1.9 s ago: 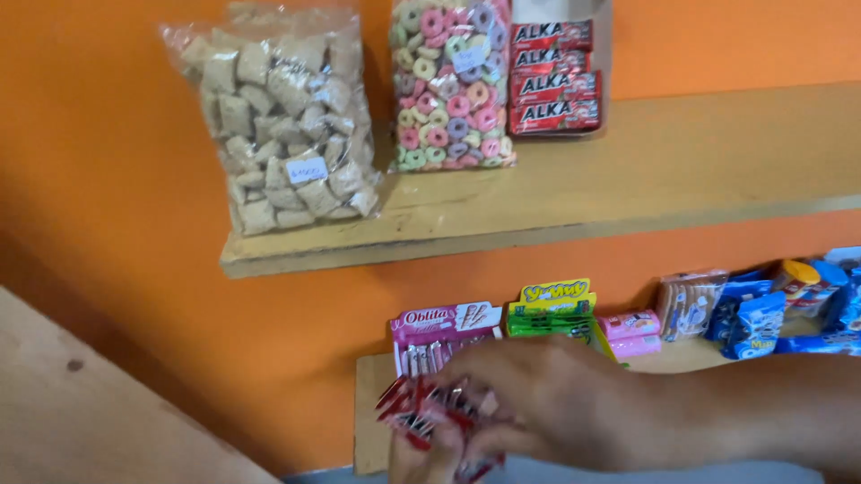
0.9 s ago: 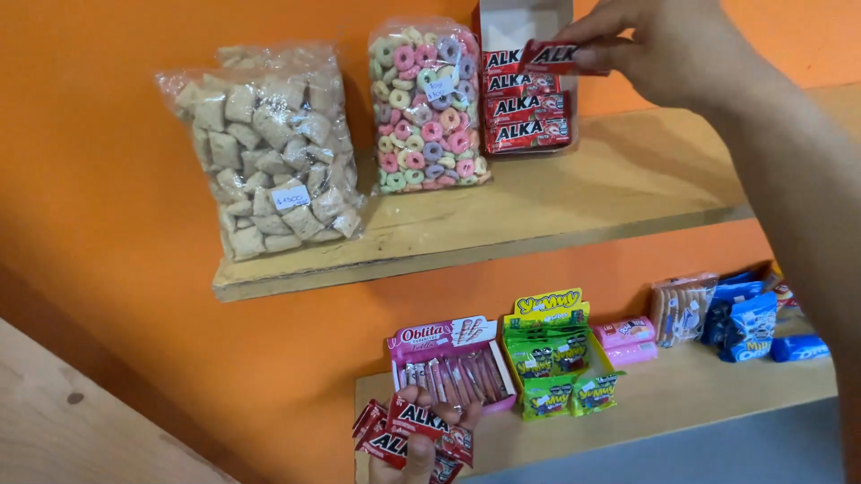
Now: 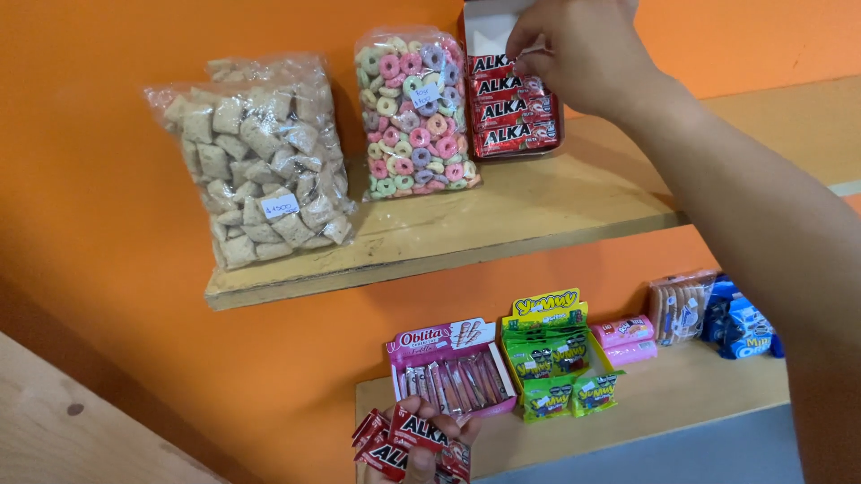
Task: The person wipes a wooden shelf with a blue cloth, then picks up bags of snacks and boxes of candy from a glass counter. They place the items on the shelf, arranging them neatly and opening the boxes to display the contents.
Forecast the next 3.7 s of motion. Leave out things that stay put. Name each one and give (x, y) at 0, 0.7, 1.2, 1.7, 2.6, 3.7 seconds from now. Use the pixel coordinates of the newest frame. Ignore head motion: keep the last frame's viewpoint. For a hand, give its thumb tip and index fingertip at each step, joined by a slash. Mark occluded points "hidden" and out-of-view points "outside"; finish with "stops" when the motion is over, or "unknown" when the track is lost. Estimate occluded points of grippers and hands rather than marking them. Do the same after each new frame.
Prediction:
bunch of red ALKA candy packets: (410, 444) (427, 442) (429, 443) (449, 408) (408, 429) (435, 418)
red ALKA candy packet: (509, 83) (507, 107) stops
red ALKA candy packet: hidden hidden hidden (468, 395) (532, 33) (499, 58)
left hand: (411, 448)/(415, 408) (442, 440)/(435, 401) (445, 443)/(438, 405) (446, 407)/(455, 369) (447, 436)/(439, 405) (462, 436)/(451, 393)
right hand: (519, 62)/(518, 56) (493, 128)/(500, 102) (492, 127)/(498, 107) (513, 239)/(515, 238) (547, 30)/(540, 33) (522, 104)/(525, 101)

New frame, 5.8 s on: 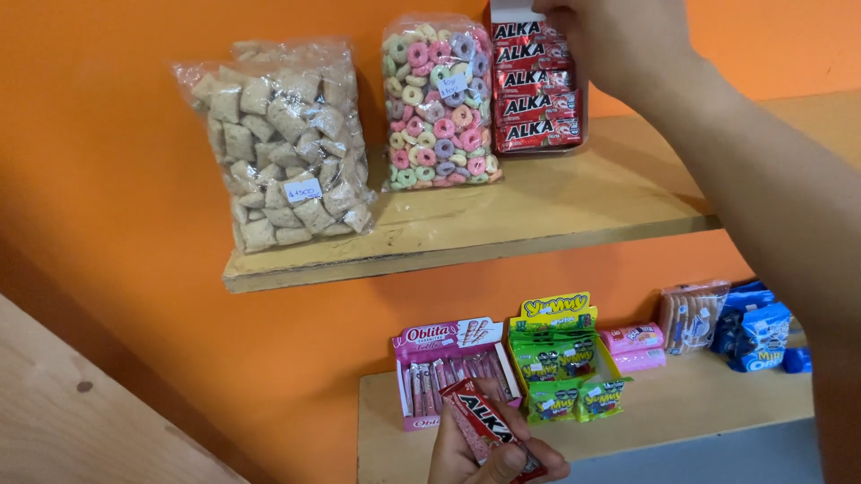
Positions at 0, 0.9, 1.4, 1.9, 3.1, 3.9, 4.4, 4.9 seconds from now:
bunch of red ALKA candy packets: (490, 430) (481, 412) (442, 422) (451, 420) (454, 417) (457, 417) stops
red ALKA candy packet: hidden (547, 41) (531, 56) (527, 68) (531, 74) (530, 106) stops
left hand: (520, 444)/(494, 386) (515, 407)/(506, 395) (469, 415)/(453, 396) (480, 415)/(466, 396) (488, 410)/(472, 394) (490, 411)/(475, 397) (491, 415)/(477, 400) (495, 416)/(479, 401)

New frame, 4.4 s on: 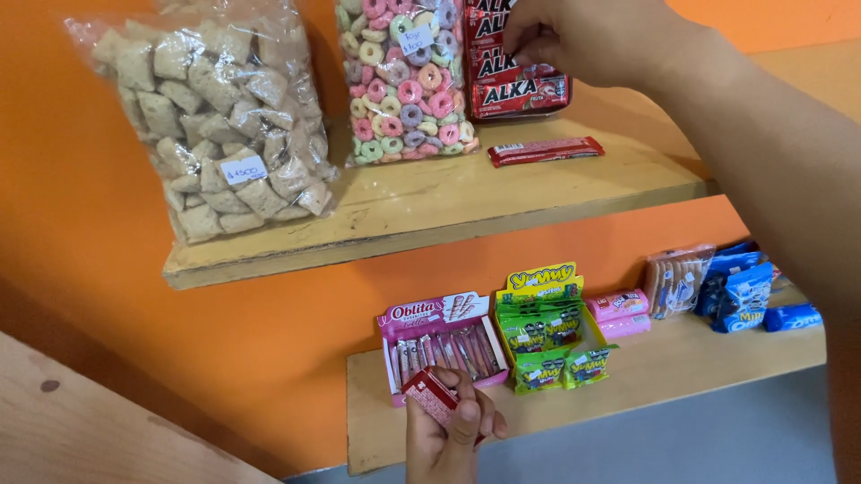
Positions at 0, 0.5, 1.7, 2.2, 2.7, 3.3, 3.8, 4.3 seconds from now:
bunch of red ALKA candy packets: (439, 403) (443, 404) (436, 407) (435, 408) (449, 406) (454, 411) (452, 412) (434, 426)
left hand: (471, 399)/(457, 382) (476, 399)/(460, 383) (468, 402)/(455, 386) (465, 404)/(454, 386) (475, 403)/(466, 387) (482, 404)/(472, 388) (482, 405)/(471, 389) (436, 425)/(447, 382)

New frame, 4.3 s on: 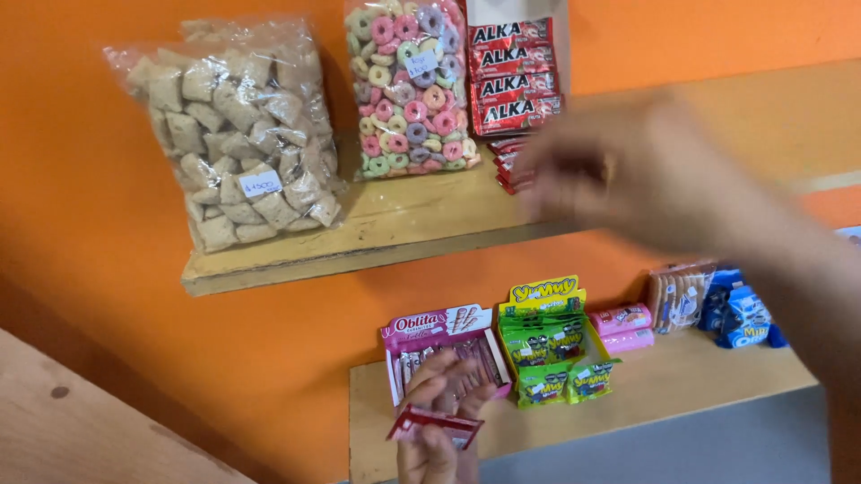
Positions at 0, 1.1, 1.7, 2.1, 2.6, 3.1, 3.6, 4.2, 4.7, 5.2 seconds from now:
bunch of red ALKA candy packets: (435, 428) hidden (501, 31) (509, 34) stops
red ALKA candy packet: (550, 171) (550, 171) (550, 171) (550, 171) (550, 171) (550, 171) (550, 171) (550, 171) (550, 171) (577, 157)
red ALKA candy packet: hidden hidden hidden hidden hidden (545, 159) (545, 159) (545, 159) (555, 140) (663, 102)
left hand: (437, 427)/(447, 385) (459, 426)/(436, 361) (484, 422)/(465, 368) (474, 419)/(459, 371) (504, 421)/(496, 397) (517, 431)/(508, 406) (502, 434)/(497, 412) (520, 432)/(516, 408) (531, 204)/(553, 179) (525, 176)/(549, 175)

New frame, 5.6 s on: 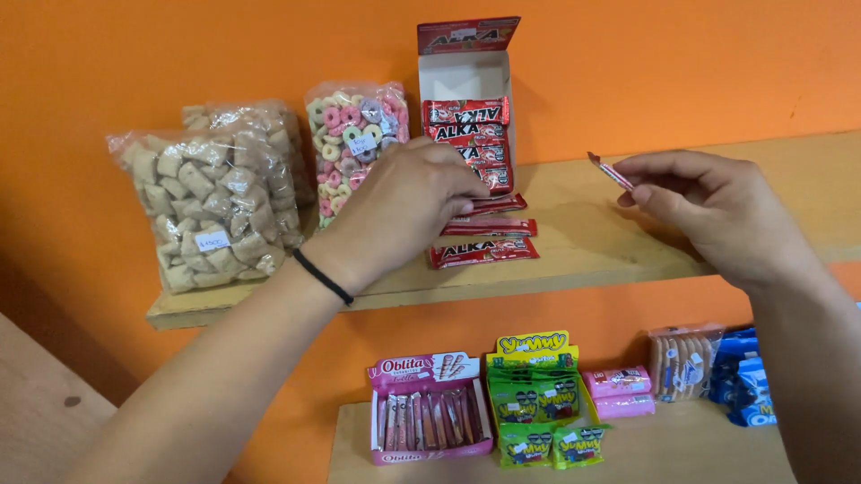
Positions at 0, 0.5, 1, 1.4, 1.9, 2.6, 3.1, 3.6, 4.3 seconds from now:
red ALKA candy packet: (612, 173) (614, 171) (618, 171) (617, 170) (617, 170) (614, 171) (589, 205) (488, 204) (487, 199)
left hand: (474, 215)/(487, 207) (460, 207)/(470, 224) (437, 197)/(451, 208) (447, 198)/(461, 198) (438, 186)/(471, 190) (431, 189)/(457, 195) (440, 207)/(463, 204) (449, 214)/(469, 191) (444, 176)/(469, 169)
right hand: (635, 193)/(619, 172) (638, 190)/(622, 171) (641, 189)/(626, 170) (642, 190)/(627, 169) (641, 188)/(627, 169) (638, 190)/(623, 171) (612, 211)/(601, 195) (521, 207)/(525, 204) (503, 204)/(524, 196)

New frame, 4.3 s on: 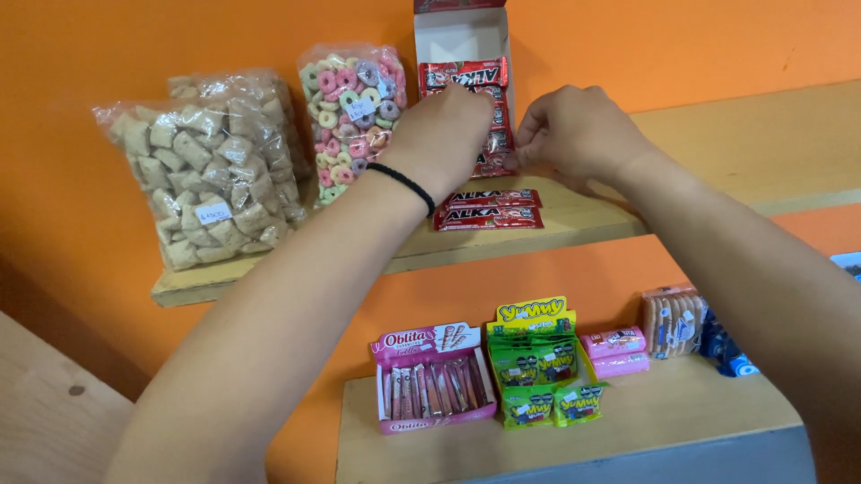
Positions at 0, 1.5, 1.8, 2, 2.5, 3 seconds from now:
red ALKA candy packet: (488, 218) (488, 218) (502, 218) (484, 231) (446, 242) (447, 243)
red ALKA candy packet: (490, 161) (467, 175) (481, 181) (508, 182) (554, 166) (554, 166)
red ALKA candy packet: (492, 199) (492, 199) (502, 198) (480, 210) (445, 221) (445, 222)
left hand: (443, 141)/(469, 133) (431, 224)/(436, 204) (493, 261)/(486, 199) (460, 258)/(459, 211) (404, 266)/(416, 223) (408, 265)/(414, 222)
right hand: (506, 166)/(526, 158) (515, 168)/(506, 170) (529, 174)/(510, 175) (531, 191)/(523, 175) (492, 92)/(482, 80) (464, 78)/(463, 65)

